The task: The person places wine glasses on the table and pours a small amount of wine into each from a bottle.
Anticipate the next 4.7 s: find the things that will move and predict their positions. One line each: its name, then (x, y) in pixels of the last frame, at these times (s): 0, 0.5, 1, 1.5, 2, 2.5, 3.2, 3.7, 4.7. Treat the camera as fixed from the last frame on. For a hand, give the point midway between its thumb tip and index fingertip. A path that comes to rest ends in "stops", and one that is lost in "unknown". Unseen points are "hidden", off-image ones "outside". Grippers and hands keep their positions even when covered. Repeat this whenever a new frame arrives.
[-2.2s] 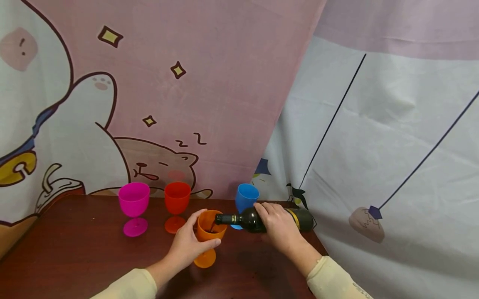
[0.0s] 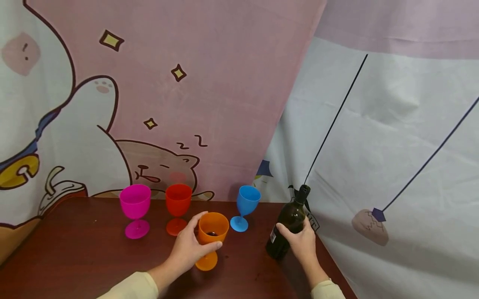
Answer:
orange plastic wine glass: (211, 239) (213, 233) (212, 216) (212, 208) stops
blue plastic wine glass: (245, 208) (245, 208) (245, 208) (245, 208) (245, 208) (245, 208) (250, 203) (249, 220) (209, 236)
left hand: (220, 227) (221, 223) (217, 208) (212, 206) (227, 232) (248, 208) (255, 194) (256, 210) (216, 225)
right hand: (293, 218) (292, 218) (291, 218) (291, 219) (291, 219) (291, 218) (290, 219) (290, 219) (281, 219)

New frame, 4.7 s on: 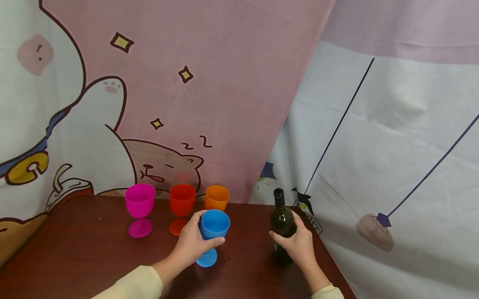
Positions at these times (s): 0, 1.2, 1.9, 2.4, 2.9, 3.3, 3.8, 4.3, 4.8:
dark green wine bottle: (283, 228) (277, 216) (278, 214) (278, 214) (279, 213) (279, 213) (280, 213) (267, 225) (265, 227)
right hand: (285, 221) (272, 215) (271, 215) (270, 214) (271, 214) (271, 214) (272, 214) (261, 223) (264, 219)

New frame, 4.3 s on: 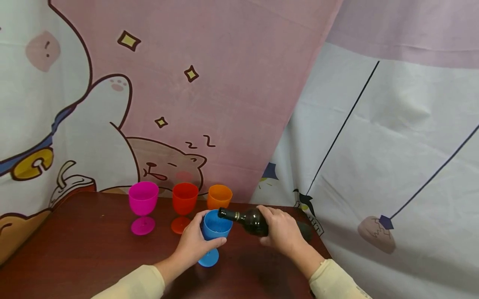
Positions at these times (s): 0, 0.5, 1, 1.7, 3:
blue plastic wine glass: (215, 236) (214, 236) (215, 236) (239, 223) (245, 212)
dark green wine bottle: (269, 225) (267, 227) (292, 232) (295, 234) (289, 214)
left hand: (223, 225) (222, 226) (219, 232) (241, 222) (157, 251)
right hand: (264, 223) (266, 219) (295, 222) (298, 226) (295, 206)

